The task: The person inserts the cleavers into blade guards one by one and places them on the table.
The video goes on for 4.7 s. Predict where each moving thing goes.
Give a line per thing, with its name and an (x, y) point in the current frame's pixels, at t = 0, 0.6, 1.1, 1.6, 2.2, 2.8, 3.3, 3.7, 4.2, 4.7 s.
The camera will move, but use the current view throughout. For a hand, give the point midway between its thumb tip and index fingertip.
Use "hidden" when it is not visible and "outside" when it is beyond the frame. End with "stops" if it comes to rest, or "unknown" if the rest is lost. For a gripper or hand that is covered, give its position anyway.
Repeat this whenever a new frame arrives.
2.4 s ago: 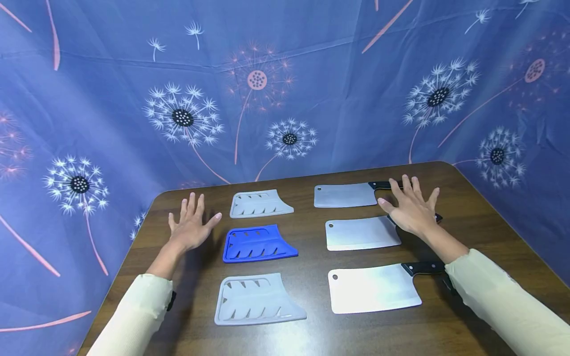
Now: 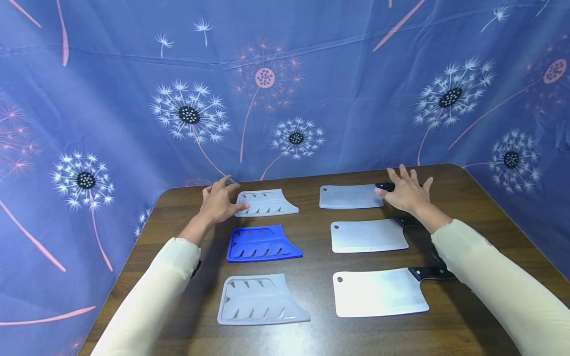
steel cleaver with black handle: (360, 196) (360, 196) (360, 196) (360, 196) (359, 195) (361, 199) (363, 197) (362, 190) (356, 185) (354, 183)
left hand: (248, 195) (259, 197) (266, 201) unknown
right hand: (390, 178) (392, 181) (393, 183) (393, 184) (395, 188) (397, 188) (401, 184) (404, 180) (398, 175) (398, 173)

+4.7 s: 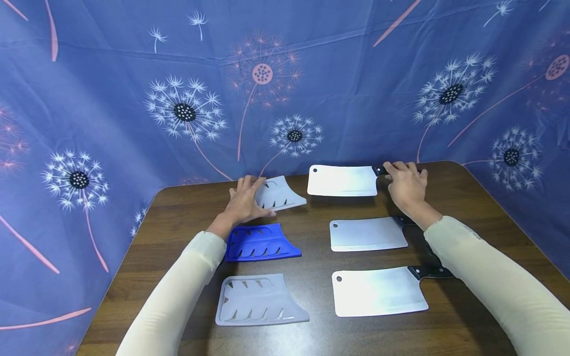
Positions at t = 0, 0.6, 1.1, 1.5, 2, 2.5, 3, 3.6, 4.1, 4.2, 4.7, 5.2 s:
steel cleaver with black handle: (354, 181) (353, 177) (352, 176) (353, 175) (352, 177) (351, 178) (351, 178) (351, 177) (353, 179) (353, 180) (348, 181) (342, 183)
left hand: (275, 196) (272, 189) (271, 187) (271, 186) (272, 186) (272, 186) (272, 185) (272, 186) (273, 187) stops
right hand: (398, 171) (399, 166) (398, 166) (398, 166) (397, 166) (397, 166) (397, 167) (398, 167) (399, 167) (398, 168) (393, 170) (384, 169)

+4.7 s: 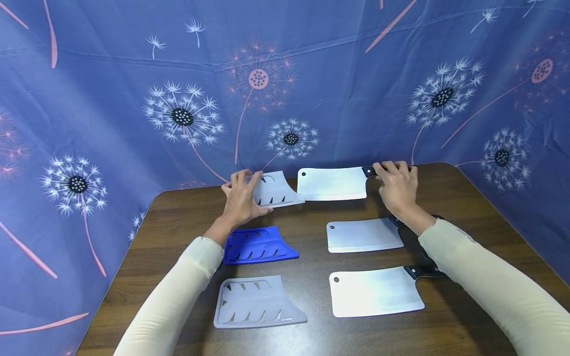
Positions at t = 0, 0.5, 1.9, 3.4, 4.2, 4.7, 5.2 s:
translucent gray blade guard: (270, 190) (270, 192) (277, 193) (294, 195) (293, 196) (293, 199) (292, 202)
steel cleaver with black handle: (344, 183) (337, 185) (325, 189) (308, 193) (307, 194) (306, 197) (304, 200)
left hand: (272, 192) (272, 193) (279, 195) (296, 196) (295, 196) (295, 199) (296, 204)
right hand: (388, 171) (378, 170) (364, 174) (340, 182) (338, 181) (337, 184) (332, 188)

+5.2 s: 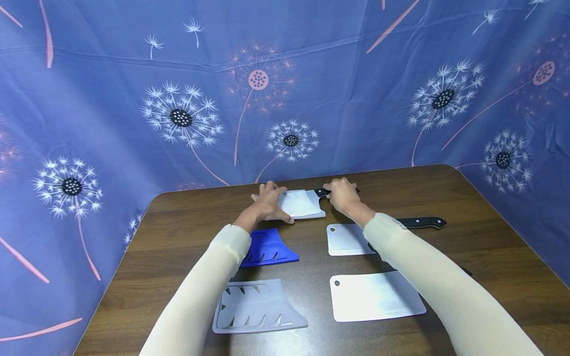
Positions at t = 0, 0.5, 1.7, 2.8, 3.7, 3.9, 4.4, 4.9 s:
steel cleaver with black handle: (359, 239) (359, 239) (359, 239) (359, 239) (359, 239) (359, 239) (396, 238) (389, 235)
left hand: (296, 206) (294, 208) (288, 209) (269, 238) (263, 252) stops
right hand: (332, 190) (329, 192) (339, 195) (378, 209) (419, 219) (419, 221) (415, 224) (414, 226)

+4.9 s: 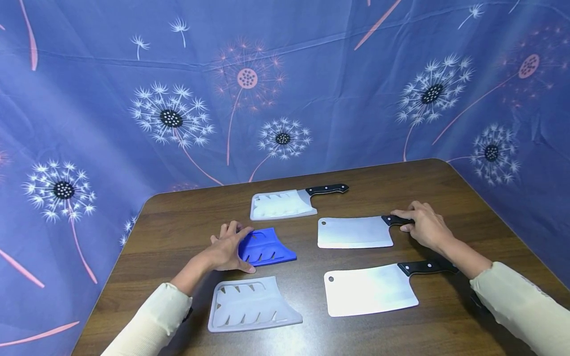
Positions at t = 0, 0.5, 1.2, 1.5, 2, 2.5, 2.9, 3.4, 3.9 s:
blue blade guard: (256, 247) (256, 248) (255, 239) (256, 230) (256, 222) stops
steel cleaver with black handle: (367, 231) (366, 232) (368, 219) (367, 217) (362, 212) (358, 207) (353, 210) stops
left hand: (258, 250) (258, 251) (256, 241) (256, 234) (256, 226) stops
right hand: (405, 220) (406, 221) (417, 212) (417, 210) (412, 205) (413, 200) (406, 202) (402, 203) (401, 203)

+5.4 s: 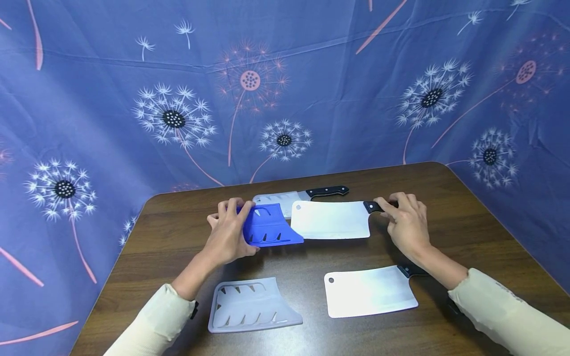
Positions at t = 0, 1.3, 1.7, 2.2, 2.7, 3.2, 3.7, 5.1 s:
blue blade guard: (264, 225) (271, 235) (270, 228) (268, 229) (269, 229) (272, 235) (286, 233) (288, 247)
steel cleaver with black handle: (345, 220) (329, 227) (325, 223) (323, 223) (324, 223) (321, 227) (302, 230) (303, 243)
left hand: (261, 228) (266, 234) (266, 230) (265, 231) (266, 232) (269, 236) (281, 235) (284, 249)
right hand: (392, 208) (371, 210) (372, 209) (368, 207) (367, 208) (362, 211) (341, 215) (338, 228)

